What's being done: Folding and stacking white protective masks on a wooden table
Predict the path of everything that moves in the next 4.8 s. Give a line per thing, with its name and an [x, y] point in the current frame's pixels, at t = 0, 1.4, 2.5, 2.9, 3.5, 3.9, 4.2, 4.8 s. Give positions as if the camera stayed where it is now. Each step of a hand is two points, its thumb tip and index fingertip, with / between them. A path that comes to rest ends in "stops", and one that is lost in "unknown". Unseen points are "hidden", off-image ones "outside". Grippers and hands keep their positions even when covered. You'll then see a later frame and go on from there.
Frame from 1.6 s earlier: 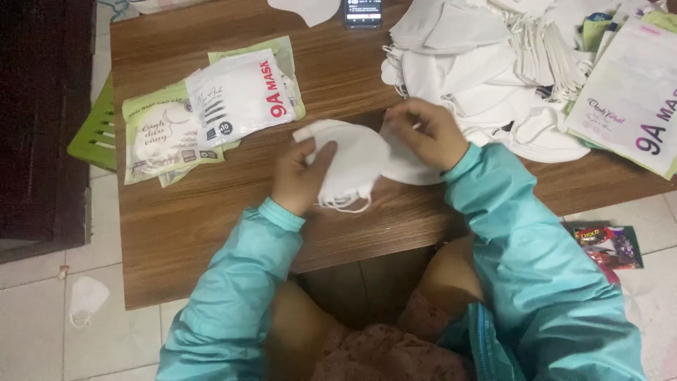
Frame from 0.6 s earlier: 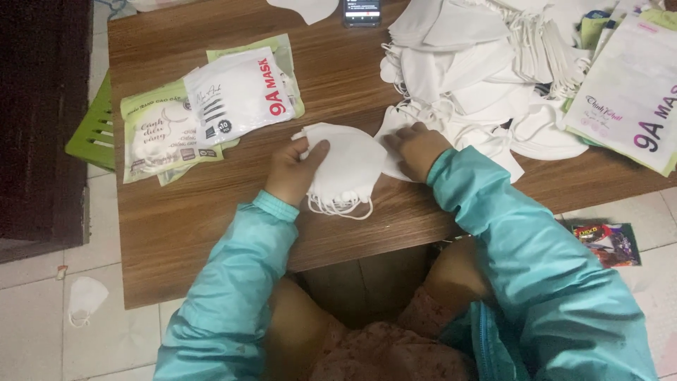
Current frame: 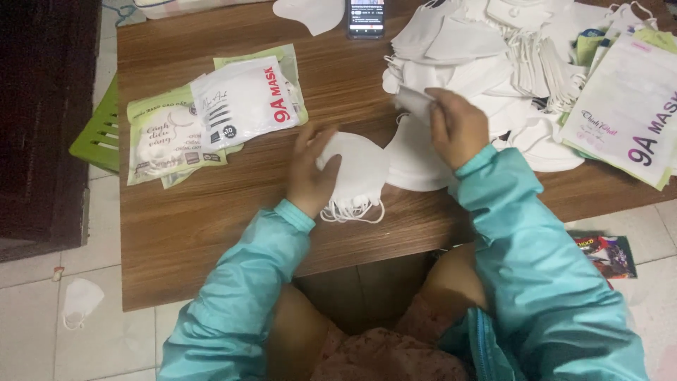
stack of white masks: [354, 171] [354, 176] [337, 156] [334, 151] [350, 173] [356, 176] [356, 175] [335, 144]
white folded mask: [417, 106] [354, 171] [334, 145] [331, 140] hidden hidden hidden hidden
white folded mask: [415, 161] [402, 165] [408, 161] [405, 145] [375, 169] [377, 172] [377, 172] [335, 139]
left hand: [335, 154]/[333, 126] [340, 155]/[338, 157] [309, 137]/[316, 134] [307, 132]/[313, 127] [342, 148]/[351, 144] [345, 153]/[353, 147] [347, 156]/[353, 149] [304, 135]/[309, 124]
right hand: [436, 107]/[427, 91] [404, 173]/[399, 152] [411, 142]/[408, 138] [424, 114]/[411, 110] [379, 140]/[371, 135] [377, 143]/[370, 140] [377, 143]/[369, 140] [393, 162]/[390, 146]

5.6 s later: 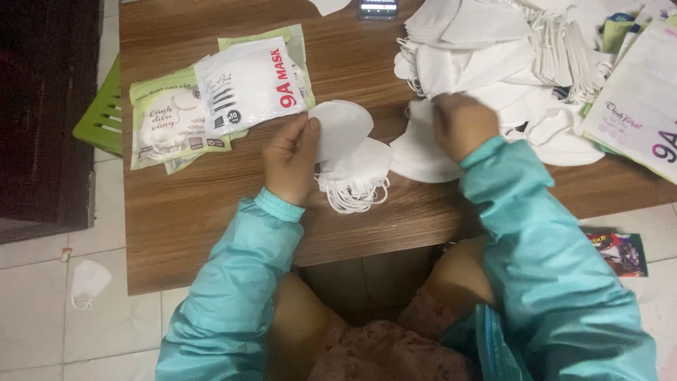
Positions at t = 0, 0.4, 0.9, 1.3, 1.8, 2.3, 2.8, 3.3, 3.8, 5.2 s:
stack of white masks: [343, 135] [353, 150] [364, 171] [365, 171] [366, 172] [359, 147] [356, 148] [355, 149] [356, 150] [349, 145]
white folded mask: [425, 127] [388, 171] [386, 169] [386, 169] [386, 170] [359, 144] [356, 144] [356, 146] [356, 148] [349, 142]
white folded mask: hidden hidden hidden hidden hidden [412, 164] [407, 162] [407, 159] [404, 157] [438, 86]
left hand: [310, 121]/[318, 111] [342, 136]/[349, 130] [354, 144]/[362, 139] [361, 147]/[366, 138] [360, 150]/[366, 142] [327, 132]/[334, 122] [324, 132]/[331, 122] [324, 135]/[332, 125] [328, 134]/[334, 125] [318, 129]/[326, 122]
right hand: [436, 113]/[434, 106] [393, 147]/[388, 139] [386, 140]/[382, 135] [386, 140]/[381, 134] [382, 141]/[378, 137] [397, 162]/[395, 141] [413, 163]/[407, 141] [412, 160]/[407, 140] [408, 160]/[408, 142] [446, 89]/[446, 76]

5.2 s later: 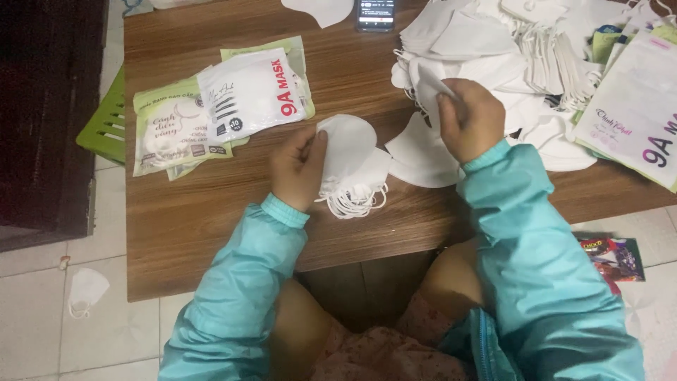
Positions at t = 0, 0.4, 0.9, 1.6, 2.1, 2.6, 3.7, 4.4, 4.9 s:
stack of white masks: [348, 150] [350, 154] [360, 168] [362, 160] [358, 155] [360, 155] [334, 140] [341, 144] [349, 156]
white folded mask: [434, 93] [379, 163] [375, 169] [364, 158] [358, 152] [360, 152] [334, 137] [339, 140] hidden
white folded mask: [421, 157] hidden hidden hidden hidden hidden [408, 148] [404, 155] [375, 177]
left hand: [318, 135]/[326, 128] [331, 138]/[338, 131] [347, 142]/[352, 137] [344, 144]/[350, 135] [328, 137]/[335, 130] [342, 146]/[319, 108] [331, 143]/[333, 130] [340, 137]/[341, 132] [364, 160]/[366, 159]
right hand: [442, 96]/[442, 83] [381, 156]/[379, 154] [369, 159]/[368, 158] [371, 151]/[378, 130] [375, 137]/[369, 119] [373, 144]/[370, 135] [409, 164]/[405, 140] [421, 136]/[417, 121] [384, 152]/[378, 142]

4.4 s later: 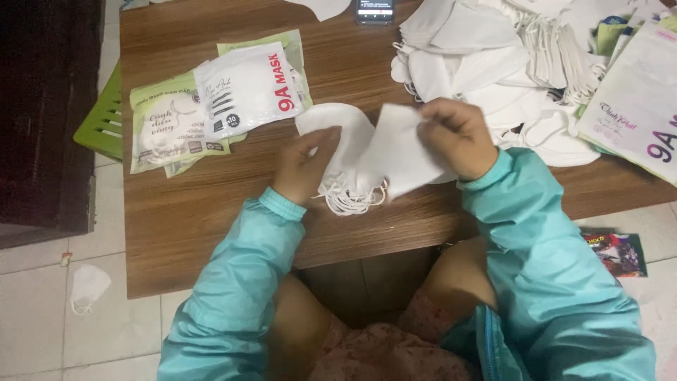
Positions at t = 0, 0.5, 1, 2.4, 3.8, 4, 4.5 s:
stack of white masks: [341, 140] [349, 152] [339, 143] [345, 149] [351, 146] stops
white folded mask: [404, 150] [375, 173] [339, 140] hidden hidden hidden hidden
white folded mask: hidden hidden [407, 150] [382, 165] [351, 143] stops
white folded mask: hidden hidden hidden hidden [410, 166] [405, 155] [402, 148]
left hand: [339, 132]/[340, 128] [363, 156]/[365, 155] [332, 134]/[336, 135] [346, 142]/[353, 143] [327, 138]/[338, 143] [326, 139]/[338, 145] [330, 136]/[343, 140]
right hand: [422, 131]/[417, 116] [384, 147]/[377, 138] [408, 169]/[405, 141] [396, 132]/[387, 127] [397, 143]/[396, 133] [405, 174]/[403, 152] [404, 156]/[411, 143]

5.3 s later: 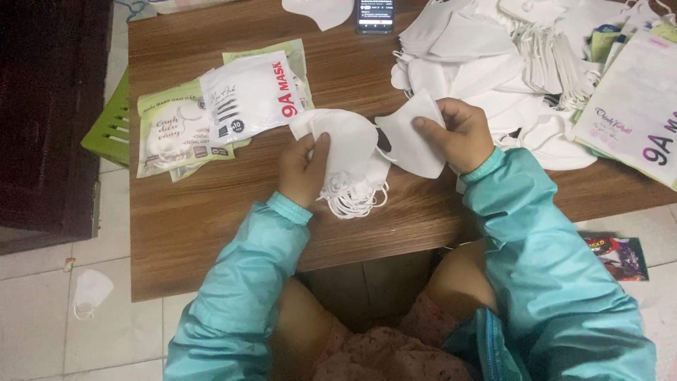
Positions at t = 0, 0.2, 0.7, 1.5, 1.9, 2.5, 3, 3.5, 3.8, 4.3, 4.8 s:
stack of white masks: [343, 145] [338, 140] [331, 139] [318, 135] [347, 156] [373, 177] [347, 142] [340, 138] [338, 137] [339, 142] [350, 143]
white folded mask: [343, 142] [338, 137] [331, 136] [318, 132] hidden hidden hidden hidden hidden hidden hidden
white folded mask: [413, 135] [414, 132] [406, 161] [418, 171] [389, 169] [385, 181] [347, 139] [340, 135] [338, 134] [337, 139] hidden
white folded mask: hidden hidden hidden hidden [429, 85] [429, 85] [429, 85] [429, 85] [434, 94] [399, 112] [357, 137]
left hand: [321, 138]/[327, 140] [311, 134]/[319, 135] [299, 132]/[306, 133] [295, 132]/[301, 131] [345, 147]/[348, 147] [366, 158]/[370, 163] [323, 133]/[328, 137] [312, 127]/[319, 127] [309, 125]/[317, 125] [318, 130]/[324, 129] [326, 128]/[333, 127]
right hand: [414, 118]/[416, 115] [429, 105]/[424, 110] [401, 145]/[396, 146] [423, 137]/[417, 138] [385, 152]/[387, 151] [377, 157]/[379, 159] [423, 119]/[426, 109] [438, 125]/[442, 92] [467, 81]/[465, 73] [427, 98]/[422, 93] [391, 118]/[388, 120]

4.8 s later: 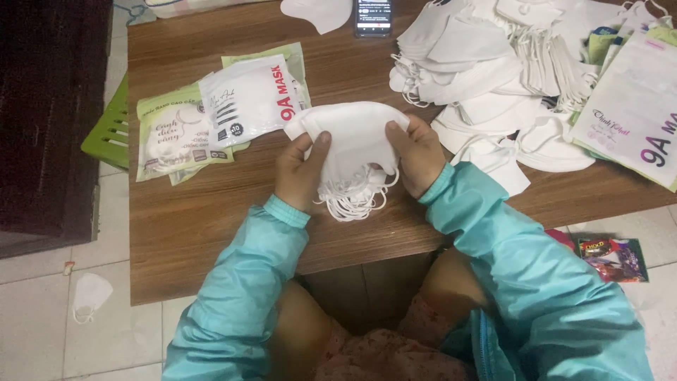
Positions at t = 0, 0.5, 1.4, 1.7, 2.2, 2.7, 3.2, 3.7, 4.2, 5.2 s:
stack of white masks: [349, 146] [343, 142] [336, 138] [335, 139] [335, 141] [336, 142] [335, 142] [334, 146] [348, 161] [328, 133]
white folded mask: [355, 140] [343, 137] [338, 132] [337, 133] [337, 137] [339, 138] [338, 138] [330, 144] hidden hidden
white folded mask: [486, 76] [486, 76] hidden hidden hidden [458, 52] [464, 42] [395, 125] [371, 159] [327, 131]
left hand: [324, 131]/[332, 130] [317, 131]/[324, 129] [314, 130]/[320, 124] [314, 132]/[319, 126] [316, 134]/[322, 127] [318, 133]/[324, 129] [316, 133]/[322, 127] [322, 130]/[325, 128] [340, 143]/[348, 145] [304, 122]/[306, 120]
right hand: [390, 121]/[386, 123] [375, 131]/[389, 102] [462, 73]/[468, 33] [473, 71]/[466, 59] [486, 59]/[478, 46] [454, 68]/[465, 40] [488, 40]/[481, 21] [398, 104]/[399, 118] [373, 129]/[382, 146] [386, 125]/[389, 117]

